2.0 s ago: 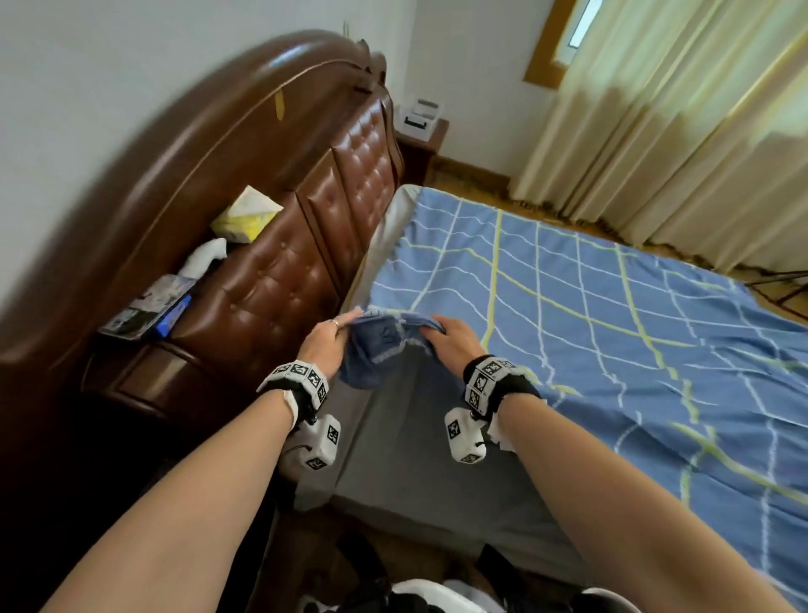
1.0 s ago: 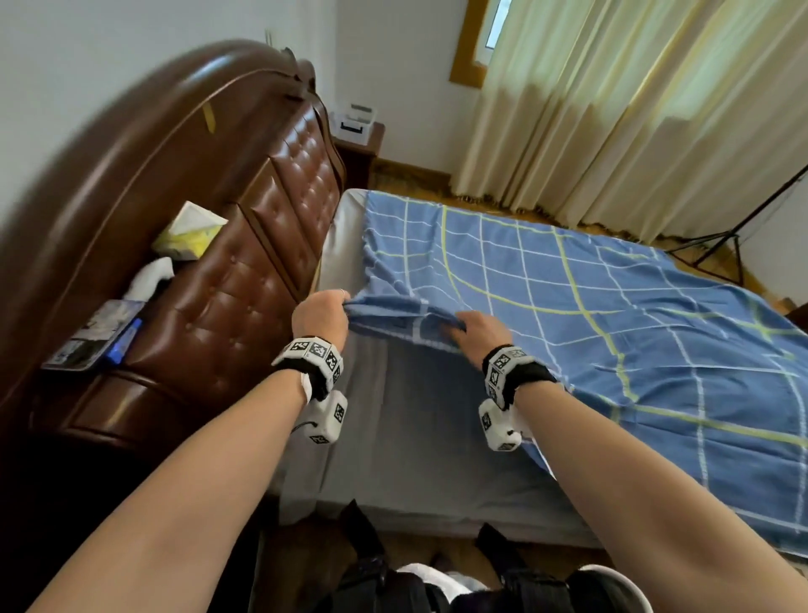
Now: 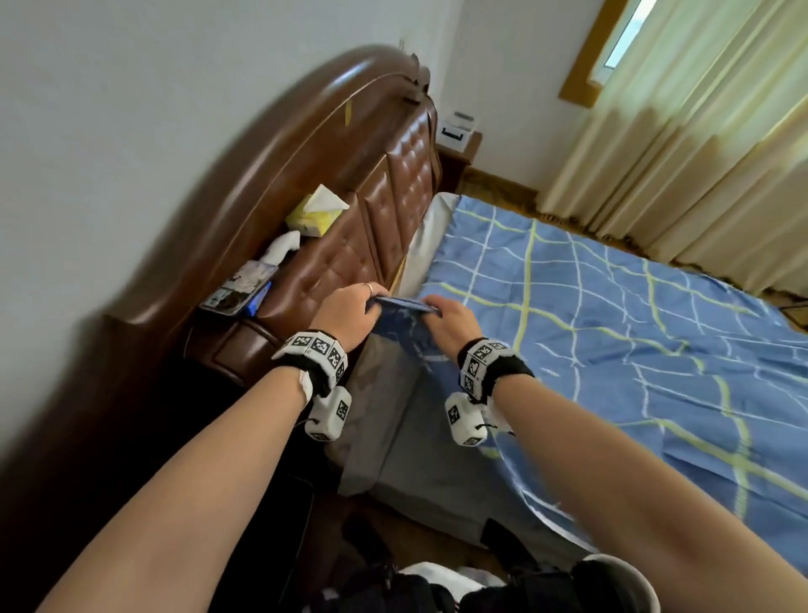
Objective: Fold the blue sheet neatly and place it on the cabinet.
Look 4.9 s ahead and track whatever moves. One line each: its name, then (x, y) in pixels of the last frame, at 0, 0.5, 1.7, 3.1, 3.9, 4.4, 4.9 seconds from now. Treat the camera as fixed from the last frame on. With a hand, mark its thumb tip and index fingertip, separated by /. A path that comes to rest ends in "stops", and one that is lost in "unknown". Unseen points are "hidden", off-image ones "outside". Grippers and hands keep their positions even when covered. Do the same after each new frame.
blue checked sheet: (619, 335) (638, 352) (450, 341) (500, 345) (500, 345) outside outside
left hand: (377, 306)/(389, 298) (432, 281)/(425, 293) (250, 460)/(260, 444) (768, 545)/(769, 531) outside outside outside
right hand: (424, 316)/(416, 315) (453, 355)/(450, 366) (291, 483)/(294, 450) outside outside outside outside

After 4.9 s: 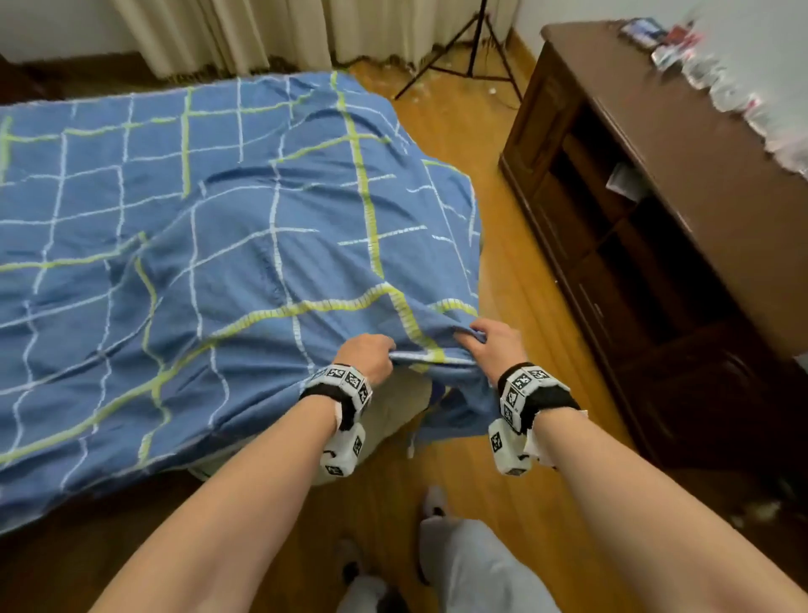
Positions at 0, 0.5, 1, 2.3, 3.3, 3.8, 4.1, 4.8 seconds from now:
blue checked sheet: (227, 259) (259, 286) (267, 280) (282, 290) (215, 293) (61, 320) (68, 288) outside
left hand: (380, 358)/(388, 359) (518, 396)/(479, 336) (468, 283)/(456, 297) (628, 291)/(610, 283) (507, 331)/(448, 285) (149, 422)/(170, 427) (5, 458)/(36, 464) outside
right hand: (458, 334)/(464, 346) (504, 349)/(501, 336) (528, 334)/(517, 336) (659, 267)/(649, 254) (489, 316)/(458, 250) (258, 339)/(248, 287) (158, 339)/(166, 331) outside

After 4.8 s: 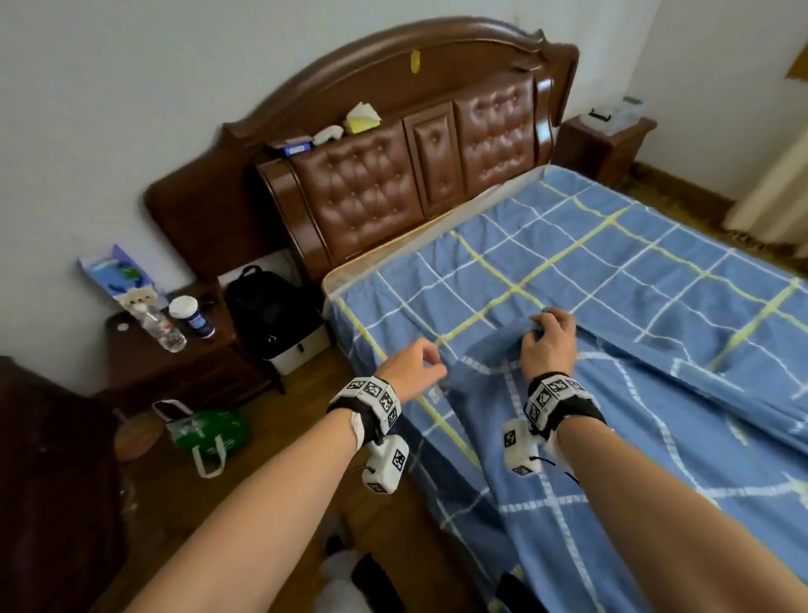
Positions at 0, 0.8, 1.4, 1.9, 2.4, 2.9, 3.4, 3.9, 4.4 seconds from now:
blue checked sheet: (619, 341) (496, 252) (463, 243) (393, 249) (390, 278) (396, 273) (404, 273) (535, 335) (535, 335)
left hand: (447, 374)/(440, 364) (391, 242)/(403, 246) (340, 263)/(345, 268) (281, 294)/(285, 294) (317, 315)/(315, 312) (328, 308)/(329, 308) (314, 310)/(315, 307) (305, 286)/(309, 290) (364, 389)/(369, 391)
right hand: (534, 335)/(531, 325) (431, 250)/(435, 247) (432, 253)/(429, 258) (350, 261)/(352, 264) (346, 283)/(347, 287) (342, 284)/(345, 287) (348, 288)/(351, 275) (379, 283)/(382, 280) (448, 488)/(469, 484)

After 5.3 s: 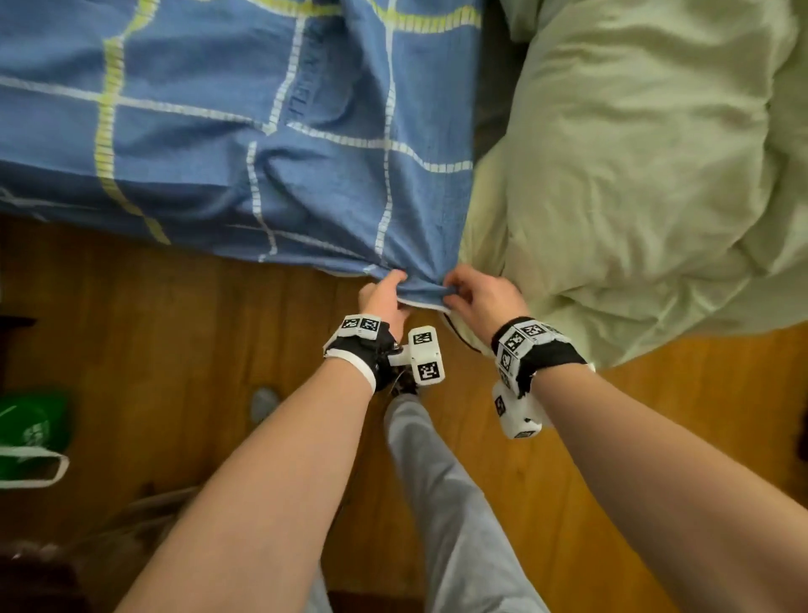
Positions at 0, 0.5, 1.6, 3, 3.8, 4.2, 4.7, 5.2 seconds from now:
blue checked sheet: (252, 114) (164, 95) outside stops
left hand: (410, 276)/(407, 278) (398, 391)/(400, 392) outside outside unknown
right hand: (446, 298)/(447, 289) (467, 405)/(460, 391) outside outside unknown

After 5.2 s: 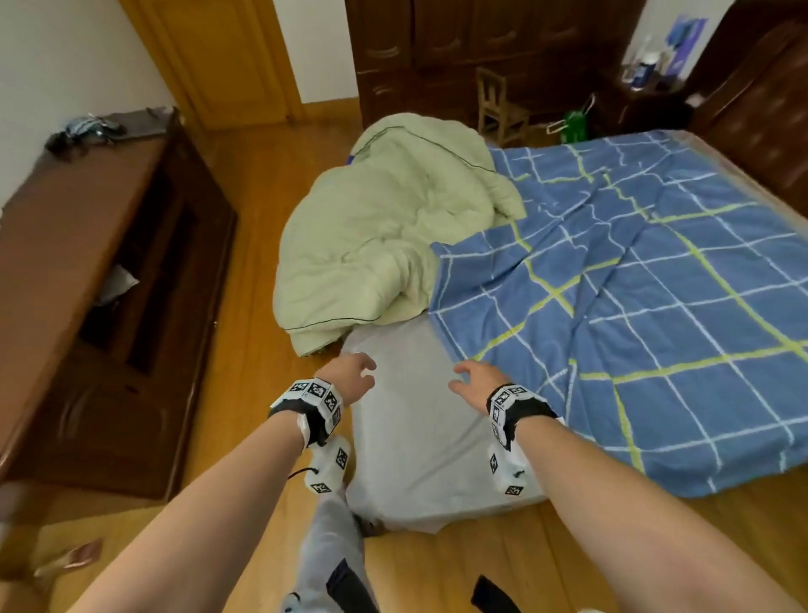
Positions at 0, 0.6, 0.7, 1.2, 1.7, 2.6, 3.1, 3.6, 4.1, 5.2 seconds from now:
blue checked sheet: (631, 278) (631, 278) (598, 254) (619, 244) (697, 247) (793, 260) outside outside outside outside
left hand: (369, 377)/(373, 365) (399, 256)/(403, 249) (400, 259)/(407, 253) (474, 246)/(469, 229) (631, 261)/(623, 263) outside outside outside outside outside
right hand: (449, 385)/(455, 371) (427, 257)/(432, 255) (426, 257)/(438, 251) (478, 233)/(497, 224) (658, 263)/(659, 252) outside outside outside outside outside

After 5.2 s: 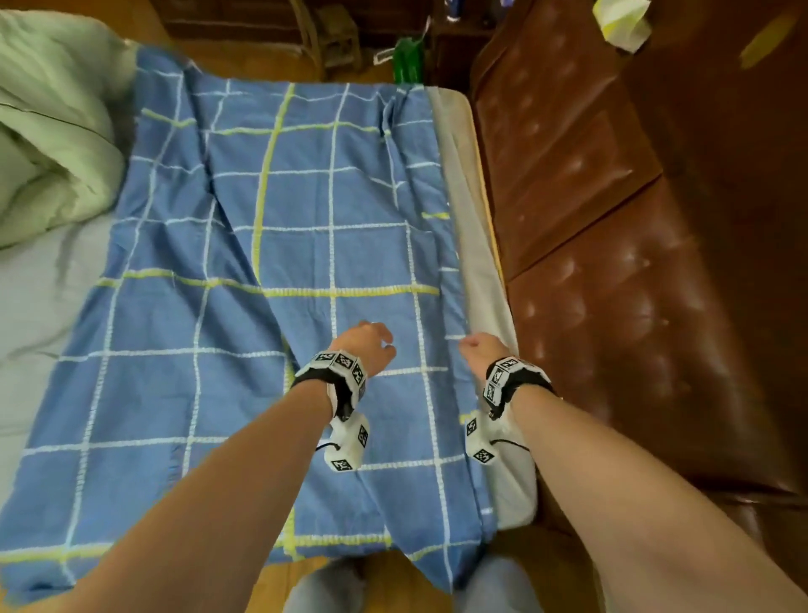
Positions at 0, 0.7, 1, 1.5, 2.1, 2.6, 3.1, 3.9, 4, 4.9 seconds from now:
blue checked sheet: (271, 291) (329, 286) (324, 284) (292, 293) (130, 404) (96, 419) (58, 426) (66, 456) (40, 467) outside
left hand: (391, 345)/(389, 338) (433, 360)/(420, 337) (424, 363)/(415, 349) (230, 456)/(220, 444) (1, 595)/outside outside outside outside outside outside
right hand: (461, 345)/(463, 352) (479, 305)/(482, 315) (466, 337)/(485, 329) (302, 418)/(309, 401) (75, 545)/(77, 511) (74, 547)/(80, 514) (9, 612)/(30, 570) (35, 572)/(60, 529) (20, 597)/(49, 546) outside

